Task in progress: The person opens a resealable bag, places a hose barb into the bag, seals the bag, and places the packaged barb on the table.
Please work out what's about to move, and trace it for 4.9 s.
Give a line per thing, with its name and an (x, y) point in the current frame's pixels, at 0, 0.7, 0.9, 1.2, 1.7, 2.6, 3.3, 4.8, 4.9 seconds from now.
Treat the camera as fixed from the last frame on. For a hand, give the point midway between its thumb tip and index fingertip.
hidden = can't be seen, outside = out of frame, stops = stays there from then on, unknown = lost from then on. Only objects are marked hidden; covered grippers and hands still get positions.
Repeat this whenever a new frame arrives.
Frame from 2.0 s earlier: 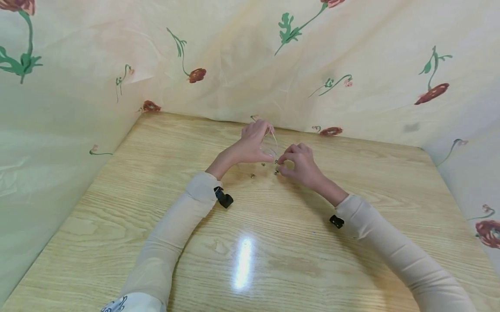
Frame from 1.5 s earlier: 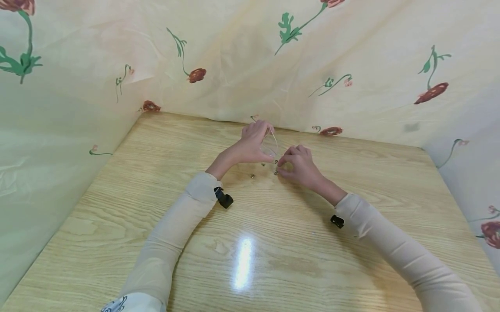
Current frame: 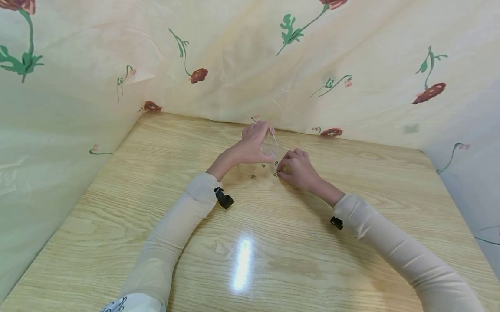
small metal hose barb: (278, 171) (278, 172) (278, 172) (278, 172) (279, 172) (285, 162) (287, 150) (283, 138) (283, 138)
right hand: (286, 174) (286, 173) (286, 174) (286, 174) (287, 174) (293, 164) (297, 149) (293, 139) (293, 139)

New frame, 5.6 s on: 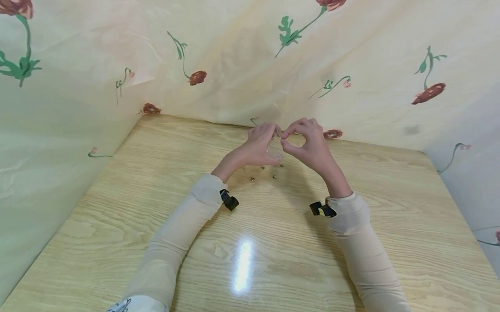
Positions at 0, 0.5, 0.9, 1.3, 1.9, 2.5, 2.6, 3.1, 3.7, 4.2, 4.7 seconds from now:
small metal hose barb: (281, 139) (282, 139) (282, 140) (281, 140) hidden hidden hidden hidden (247, 159) stops
right hand: (292, 141) (293, 141) (292, 142) (291, 141) (290, 142) (296, 145) (297, 146) (296, 154) (292, 162) (287, 170) (285, 173)

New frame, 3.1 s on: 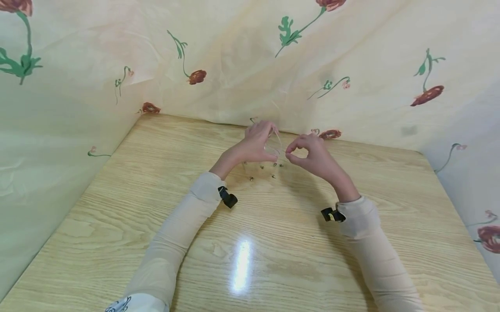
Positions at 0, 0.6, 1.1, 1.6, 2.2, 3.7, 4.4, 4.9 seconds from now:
small metal hose barb: (273, 176) (273, 176) (273, 176) (273, 176) (273, 176) (275, 178) (280, 175) (285, 169)
right hand: (295, 154) (291, 163) (286, 171) (283, 174) (282, 176) (284, 180) (290, 178) (295, 169)

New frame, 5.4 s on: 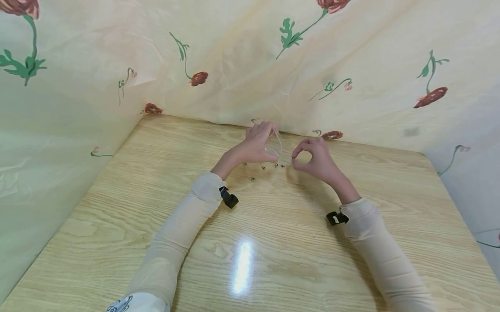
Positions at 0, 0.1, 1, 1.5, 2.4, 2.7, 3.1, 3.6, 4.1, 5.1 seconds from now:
small metal hose barb: (293, 159) (294, 156) (293, 141) (290, 140) (283, 141) (281, 143) (280, 144) (279, 145) hidden hidden
right hand: (302, 160) (303, 157) (303, 143) (300, 141) (292, 144) (290, 145) stops

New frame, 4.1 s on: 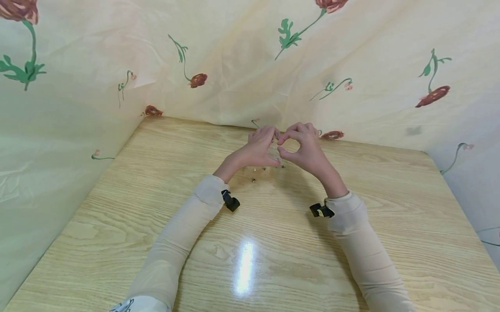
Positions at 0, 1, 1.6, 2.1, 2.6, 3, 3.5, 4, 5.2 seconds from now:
right hand: (287, 148) (288, 147) (299, 147) (302, 154) (299, 160) (295, 164) (292, 166) stops

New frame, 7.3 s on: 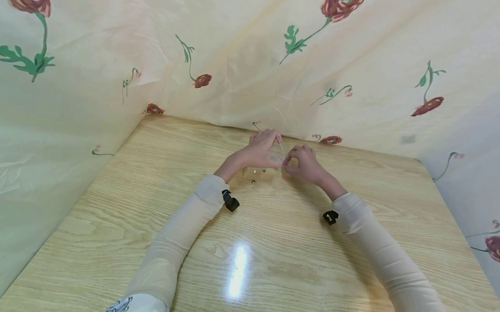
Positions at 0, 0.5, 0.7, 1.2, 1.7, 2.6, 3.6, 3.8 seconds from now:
small metal hose barb: (284, 166) (284, 163) (285, 162) (286, 157) (288, 149) (289, 143) (282, 146) hidden
right hand: (293, 166) (294, 163) (294, 162) (295, 157) (298, 149) (298, 145) (292, 147) (290, 147)

